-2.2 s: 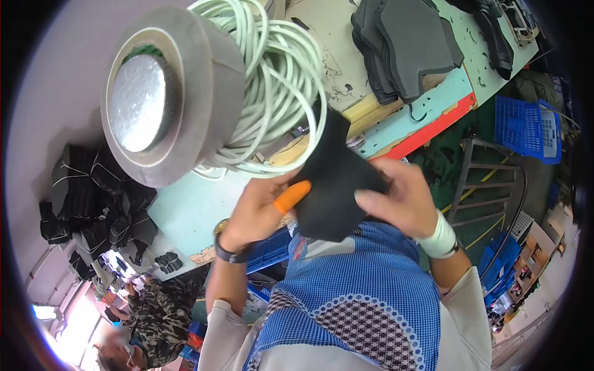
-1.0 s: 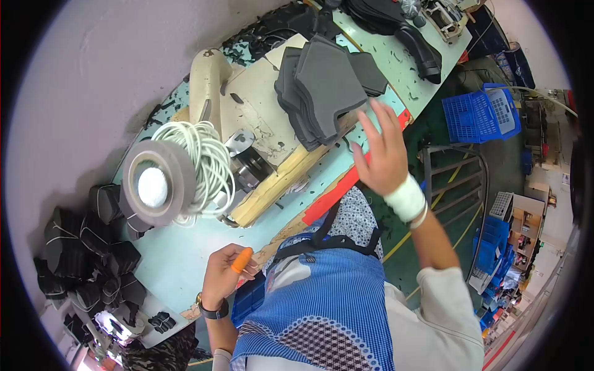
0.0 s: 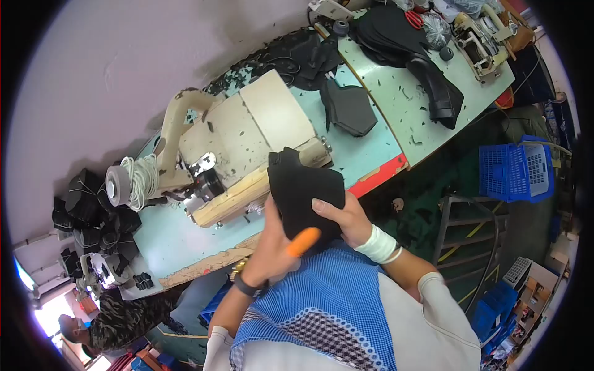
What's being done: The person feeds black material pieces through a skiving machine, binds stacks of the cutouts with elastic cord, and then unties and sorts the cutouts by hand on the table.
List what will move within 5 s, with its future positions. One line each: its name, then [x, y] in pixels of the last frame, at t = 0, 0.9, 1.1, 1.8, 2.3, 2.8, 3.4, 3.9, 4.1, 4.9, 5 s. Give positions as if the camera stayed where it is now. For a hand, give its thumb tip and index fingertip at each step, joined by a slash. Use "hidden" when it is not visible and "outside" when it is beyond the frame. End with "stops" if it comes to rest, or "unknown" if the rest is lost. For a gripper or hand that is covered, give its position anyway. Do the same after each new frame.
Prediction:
large stack of black cutouts: [304, 198] [276, 225] [271, 234] [226, 259] [176, 281] [166, 289] [170, 281] [171, 288] [165, 285] [166, 268] [154, 265]
small stack of dark cutouts: [349, 109] [349, 109] [333, 112] hidden hidden hidden hidden hidden hidden hidden hidden
left hand: [308, 226]/[282, 185] [252, 225]/[255, 208] [247, 238]/[245, 219] [184, 276]/[197, 244] [149, 290]/[143, 251] [136, 292]/[140, 256] [135, 278]/[137, 258] [143, 288]/[139, 257] [138, 291]/[133, 257] [159, 279]/[162, 263] [149, 278]/[147, 258]
right hand: [320, 204]/[311, 183] [358, 104]/[369, 103] [339, 104]/[354, 108] [236, 267]/[240, 224] [170, 292]/[173, 270] [160, 292]/[165, 276] [177, 284]/[175, 266] [158, 291]/[161, 268] [149, 294]/[153, 263] [151, 277]/[171, 246] [156, 260]/[166, 242]

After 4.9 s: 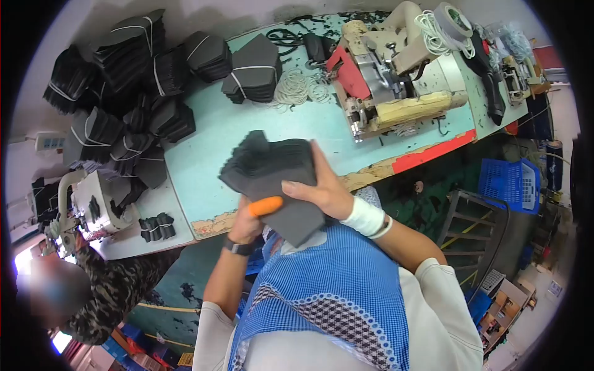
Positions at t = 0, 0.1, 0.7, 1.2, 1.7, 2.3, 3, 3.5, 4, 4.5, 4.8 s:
large stack of black cutouts: [276, 185] [253, 178] [212, 167] [202, 189] [193, 229] [259, 199] [282, 231] [263, 226] [258, 239] [290, 269] [323, 286]
white elastic cord loop: hidden hidden [278, 99] [271, 98] [266, 172] [230, 178] [276, 217] [267, 229] [269, 264] [325, 299] [371, 303]
left hand: [274, 200]/[275, 175] [258, 196]/[249, 162] [218, 189]/[194, 154] [184, 203]/[193, 180] [237, 275]/[212, 213] [264, 217]/[216, 174] [277, 258]/[276, 202] [264, 240]/[242, 200] [245, 263]/[252, 236] [258, 303]/[256, 262] [318, 320]/[307, 286]
right hand: [287, 187]/[308, 146] [286, 161]/[290, 143] [276, 109]/[275, 103] [273, 97]/[275, 101] [315, 150]/[321, 148] [222, 181]/[268, 181] [286, 204]/[293, 184] [289, 241]/[314, 233] [306, 247]/[315, 237] [349, 259]/[347, 250] [377, 260]/[376, 251]

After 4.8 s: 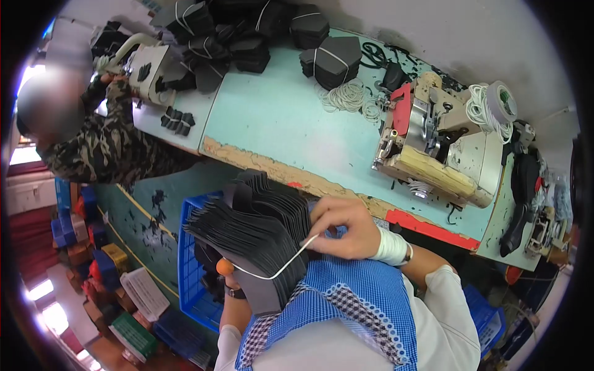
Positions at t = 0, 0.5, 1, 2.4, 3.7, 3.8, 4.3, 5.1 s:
large stack of black cutouts: [255, 239] [234, 252] [179, 206] [193, 254] [210, 227] [224, 239] [272, 309] [200, 295]
white elastic cord loop: [276, 275] [290, 260] [181, 215] [197, 189] [211, 228] [225, 237] [265, 307] [198, 296]
left hand: [227, 261]/[244, 229] [216, 254]/[228, 226] [213, 228]/[220, 202] [169, 246]/[181, 218] [202, 239]/[195, 214] [213, 249]/[210, 230] [262, 313]/[269, 300] [204, 300]/[212, 295]
right hand: [309, 243]/[315, 235] [328, 202]/[331, 192] [199, 195]/[236, 204] [193, 199]/[214, 202] [209, 231]/[216, 206] [231, 229]/[232, 210] [285, 240]/[290, 241] [284, 296]/[292, 293]

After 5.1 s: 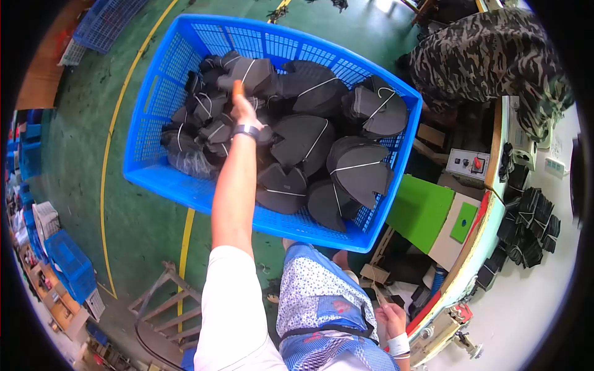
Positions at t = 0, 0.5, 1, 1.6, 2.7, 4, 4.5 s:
bundle of grey-black cutouts: [486, 274] [486, 274] [486, 271] [505, 287] [510, 266] [502, 269] [488, 247]
left hand: [245, 89]/[247, 100] [340, 218]/[332, 218] [473, 278]/[471, 273] [515, 260]/[509, 256] [526, 273]/[506, 269] [515, 260]/[503, 269] [503, 258]/[497, 249]
right hand: [386, 305]/[381, 306] [408, 310]/[407, 307] [492, 277]/[500, 271] [512, 299]/[518, 295] [509, 285]/[512, 282] [507, 290]/[522, 286] [495, 259]/[485, 265]

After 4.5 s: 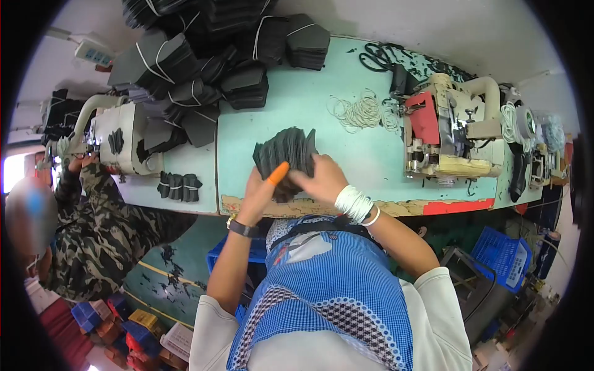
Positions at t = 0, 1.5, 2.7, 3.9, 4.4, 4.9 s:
bundle of grey-black cutouts: [286, 161] [234, 176] [233, 182] [235, 190] [237, 184] [231, 183]
black cutout piece: hidden hidden hidden [333, 149] [348, 157] [348, 157]
left hand: [283, 165]/[277, 155] [254, 169]/[218, 158] [242, 189]/[198, 163] [228, 188]/[221, 175] [232, 182]/[232, 180] [230, 177]/[229, 180]
right hand: [293, 178]/[315, 158] [266, 179]/[280, 176] [273, 184]/[268, 172] [335, 153]/[335, 146] [251, 197]/[266, 187] [243, 186]/[263, 167]

